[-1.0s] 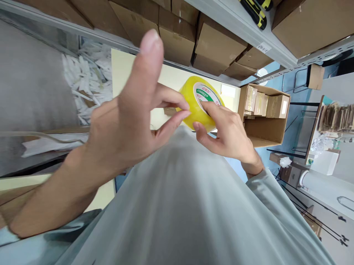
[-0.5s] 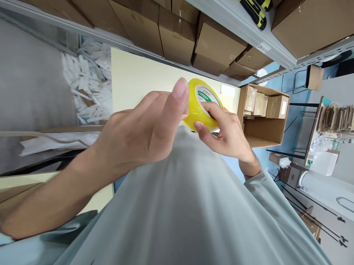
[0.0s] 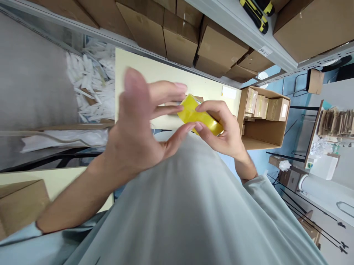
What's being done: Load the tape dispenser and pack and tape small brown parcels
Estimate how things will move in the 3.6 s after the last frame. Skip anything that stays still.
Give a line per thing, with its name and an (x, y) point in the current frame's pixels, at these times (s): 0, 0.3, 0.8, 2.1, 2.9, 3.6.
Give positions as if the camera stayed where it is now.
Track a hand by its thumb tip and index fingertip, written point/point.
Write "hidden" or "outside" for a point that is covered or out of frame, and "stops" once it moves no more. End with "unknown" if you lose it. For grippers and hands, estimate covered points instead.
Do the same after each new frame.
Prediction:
yellow packing tape roll: (200, 116) (198, 121) (176, 116) (171, 91) (156, 87) (167, 97)
left hand: (193, 134)/(181, 80) (191, 132)/(192, 98) (188, 143)/(177, 100) (196, 117)/(178, 49) (184, 113)/(150, 33) (181, 130)/(148, 62)
right hand: (193, 126)/(192, 109) (197, 133)/(197, 117) (205, 117)/(192, 115) (207, 98)/(187, 98) (205, 109)/(197, 117) (218, 110)/(209, 104)

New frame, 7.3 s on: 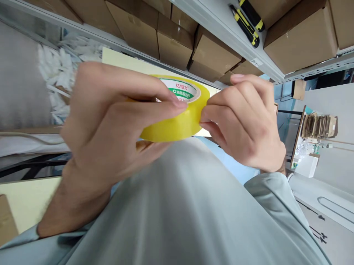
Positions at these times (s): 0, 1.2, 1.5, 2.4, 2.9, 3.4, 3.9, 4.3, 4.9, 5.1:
left hand: (173, 134)/(170, 101) (183, 116)/(186, 91) (195, 119)/(188, 86) (188, 121)/(191, 95) (188, 117)/(190, 92) (187, 121)/(190, 103) (193, 118)/(185, 87) (191, 112)/(186, 92) (193, 111)/(192, 88) (191, 105)/(188, 86)
right hand: (198, 113)/(191, 121) (199, 108)/(191, 112) (207, 104)/(198, 115) (199, 111)/(197, 121) (203, 110)/(196, 118) (197, 115)/(196, 120) (194, 113)/(186, 112) (199, 111)/(186, 114) (195, 107)/(190, 112) (191, 112)/(176, 105)

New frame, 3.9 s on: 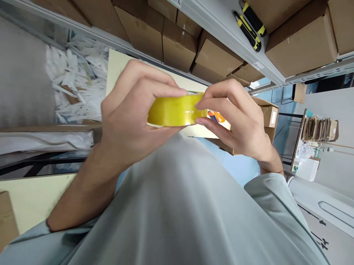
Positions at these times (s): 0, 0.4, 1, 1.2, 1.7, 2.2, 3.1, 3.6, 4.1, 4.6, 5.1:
yellow packing tape roll: (178, 110) (176, 109) (182, 103) (180, 103) (182, 101) (173, 109) (176, 117) (181, 119) (179, 113) stops
left hand: (197, 120)/(192, 91) (195, 114)/(192, 95) (197, 113)/(197, 91) (196, 107)/(193, 89) (199, 104)/(200, 91) (190, 126)/(181, 95) (196, 131)/(192, 102) (197, 127)/(196, 103) (197, 124)/(195, 102) (199, 126)/(196, 96) (199, 125)/(192, 96)
right hand: (199, 115)/(191, 114) (203, 113)/(190, 116) (199, 110)/(194, 114) (195, 114)/(181, 107) (196, 106)/(185, 105) (201, 115)/(197, 87) (203, 124)/(197, 111) (208, 119)/(195, 121) (208, 116)/(200, 119) (205, 122)/(199, 120) (207, 119)/(198, 120)

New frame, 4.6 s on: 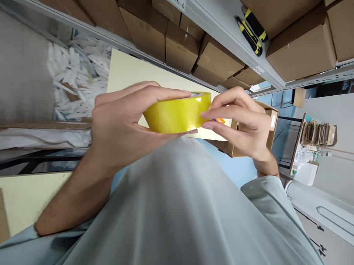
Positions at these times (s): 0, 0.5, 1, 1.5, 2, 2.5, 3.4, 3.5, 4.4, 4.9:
yellow packing tape roll: (178, 113) (178, 115) (178, 111) (175, 113) (178, 124) (178, 122) (174, 119) (173, 116) (165, 104) (168, 100)
left hand: (199, 128)/(197, 98) (199, 126)/(192, 98) (188, 119)/(200, 98) (197, 124)/(195, 99) (198, 134)/(195, 109) (191, 129)/(200, 113) (195, 125)/(189, 108) (193, 122)/(188, 104) (180, 122)/(166, 98) (188, 116)/(175, 93)
right hand: (205, 124)/(199, 122) (207, 121)/(198, 121) (202, 120)/(196, 119) (200, 122)/(192, 113) (206, 133)/(193, 137) (199, 127)/(190, 125) (198, 129)/(182, 128) (189, 126)/(179, 117) (188, 108)/(184, 92) (196, 104)/(191, 103)

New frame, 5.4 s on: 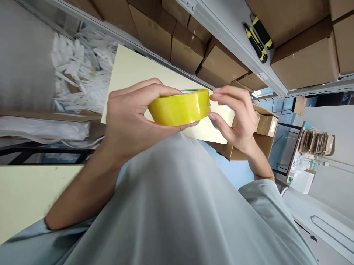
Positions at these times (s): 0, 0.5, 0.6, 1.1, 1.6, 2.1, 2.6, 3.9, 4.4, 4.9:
yellow packing tape roll: (179, 107) (178, 111) (176, 113) (180, 112) (170, 118) (164, 113) (166, 119) (168, 126) (168, 118) (167, 116)
left hand: (199, 122)/(185, 100) (197, 124)/(186, 102) (195, 125)/(185, 104) (176, 121)/(192, 107) (186, 127)/(180, 110) (176, 122)/(177, 104) (184, 126)/(176, 109) (184, 133)/(179, 120) (168, 124)/(177, 115) (171, 120)/(179, 110)
right hand: (208, 116)/(209, 101) (209, 121)/(203, 110) (212, 122)/(206, 104) (196, 128)/(202, 125) (192, 130)/(197, 126) (193, 127)/(190, 118) (199, 126)/(189, 124) (191, 141)/(183, 133) (185, 135)/(178, 131) (185, 132)/(182, 125)

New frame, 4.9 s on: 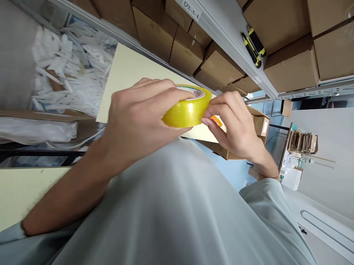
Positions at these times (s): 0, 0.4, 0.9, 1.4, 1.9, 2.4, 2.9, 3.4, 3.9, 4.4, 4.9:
yellow packing tape roll: (186, 107) (186, 107) (182, 98) (178, 90) (175, 104) (173, 104) (183, 108) (185, 118) (188, 119) (190, 125) (183, 118)
left hand: (189, 111)/(198, 101) (195, 112)/(197, 102) (185, 101)/(191, 90) (182, 92)/(188, 84) (186, 114)/(177, 97) (187, 110)/(187, 94) (187, 120)/(195, 102) (189, 124)/(200, 108) (196, 125)/(200, 108) (201, 127)/(201, 116) unknown
right hand: (201, 122)/(198, 116) (200, 122)/(200, 107) (199, 111)/(187, 111) (193, 103)/(189, 105) (192, 112)/(187, 109) (199, 116)/(194, 107) (208, 119)/(204, 113) (212, 123)/(204, 122) (219, 126)/(215, 115) (212, 129)/(210, 124) (213, 130)/(209, 116)

